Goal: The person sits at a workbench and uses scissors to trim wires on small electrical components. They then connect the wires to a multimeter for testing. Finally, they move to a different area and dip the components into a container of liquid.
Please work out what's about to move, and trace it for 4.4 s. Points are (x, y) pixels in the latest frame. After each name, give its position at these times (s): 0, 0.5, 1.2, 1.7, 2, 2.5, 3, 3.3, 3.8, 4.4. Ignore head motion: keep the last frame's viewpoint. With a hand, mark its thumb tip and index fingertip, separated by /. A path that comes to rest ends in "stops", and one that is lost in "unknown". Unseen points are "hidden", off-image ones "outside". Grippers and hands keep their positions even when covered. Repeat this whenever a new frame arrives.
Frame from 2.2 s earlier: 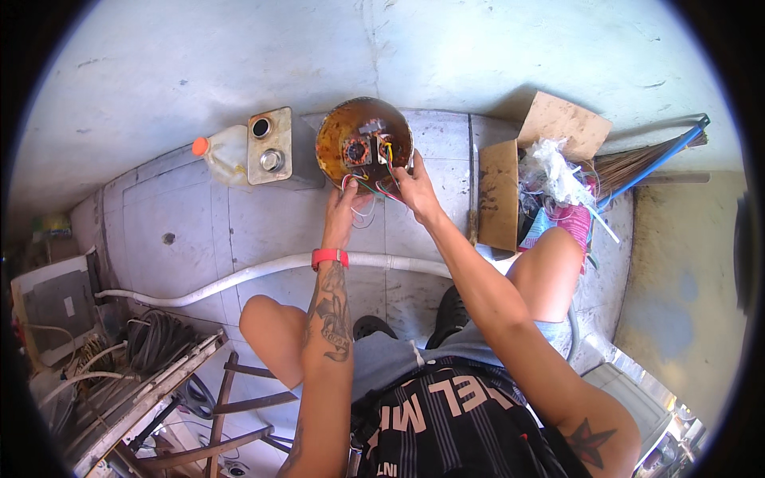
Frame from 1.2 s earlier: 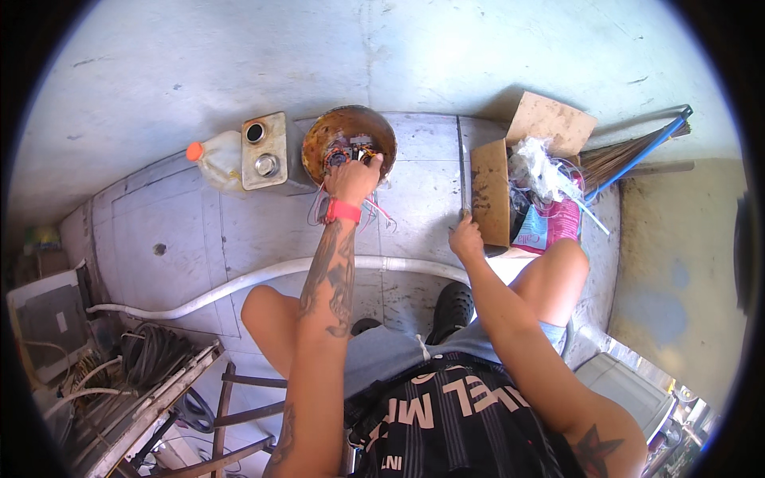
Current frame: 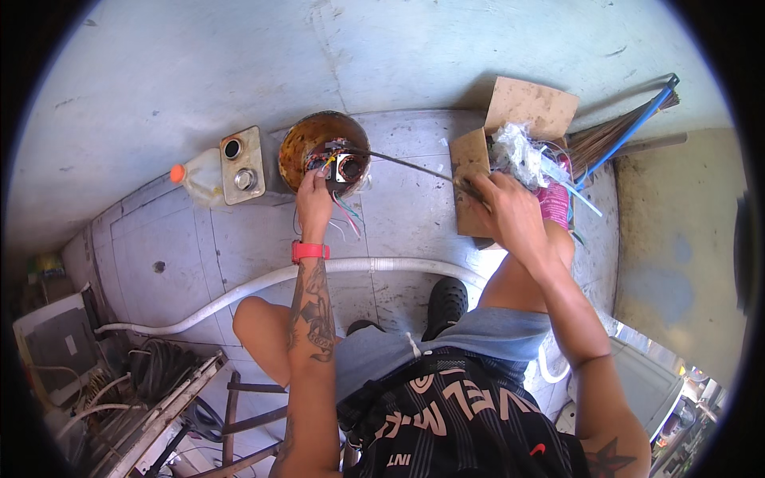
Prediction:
long screwdriver: (428, 172) (365, 119) (411, 121) (434, 173) (427, 192) (398, 196) (397, 196) (396, 197) (393, 197) (401, 200)
left hand: (319, 171)/(322, 170) (321, 191)/(321, 190) (310, 131)/(315, 132) (297, 140)/(305, 149) (301, 142)/(312, 151) (359, 186)/(364, 191) (308, 184)/(290, 192) (309, 194)/(315, 202) (291, 176)/(296, 192) (280, 140)/(283, 153)
right hand: (473, 198)/(472, 177) (385, 96)/(392, 95) (462, 119)/(459, 103) (497, 196)/(495, 172) (480, 218)/(481, 196) (423, 216)/(431, 207) (415, 211)/(426, 214) (414, 212)/(422, 209) (409, 214)/(412, 218) (414, 216)/(424, 220)

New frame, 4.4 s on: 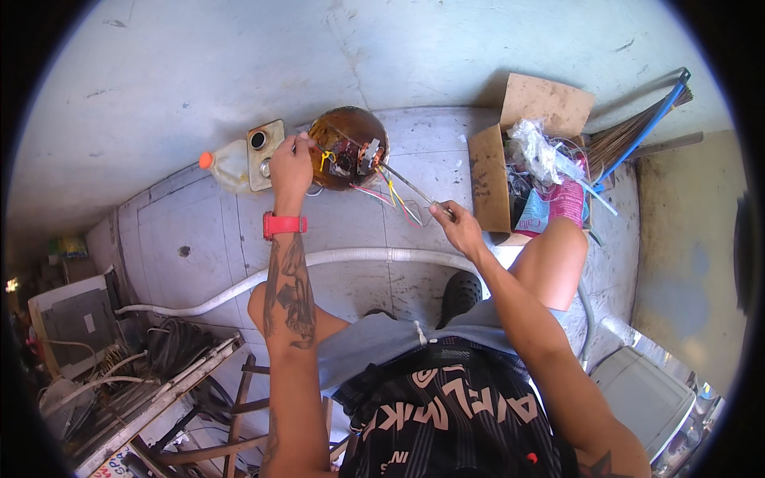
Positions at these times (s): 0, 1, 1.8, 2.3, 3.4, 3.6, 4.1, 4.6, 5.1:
motor stator with colored wires: (344, 157) (334, 141) (357, 132) stops
motor stator with colored wires: (329, 155) (329, 155) (329, 155) (329, 155) (329, 155) (329, 155) (348, 160) (357, 144) (344, 130)
left hand: (303, 132)/(306, 144) (288, 97)/(298, 104) (343, 202)/(352, 214) (357, 178)/(378, 183) (350, 188)/(349, 197) (323, 175)/(321, 185) (301, 123)/(305, 142) (259, 116)/(271, 136) (239, 91)/(253, 106)
right hand: (430, 208)/(441, 213) (444, 216)/(455, 218) (428, 202)/(432, 214) (428, 203)/(431, 214) (427, 200)/(427, 208) stops

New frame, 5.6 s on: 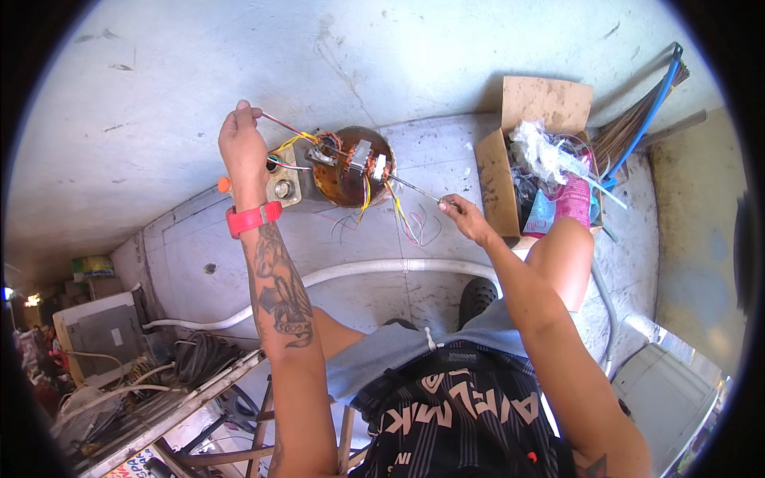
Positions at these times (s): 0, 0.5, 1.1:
long screwdriver: (421, 192) (410, 188) (410, 135)
motor stator with colored wires: (379, 167) (375, 164) (375, 140)
motor stator with colored wires: (360, 155) (356, 154) (354, 139)
motor stator with colored wires: (324, 151) (332, 152) (339, 145)
left hand: (241, 102)/(261, 113) (307, 156)/(312, 178) (352, 201)/(333, 195)
right hand: (438, 206)/(442, 202) (427, 197)/(432, 203) (426, 138)/(438, 131)

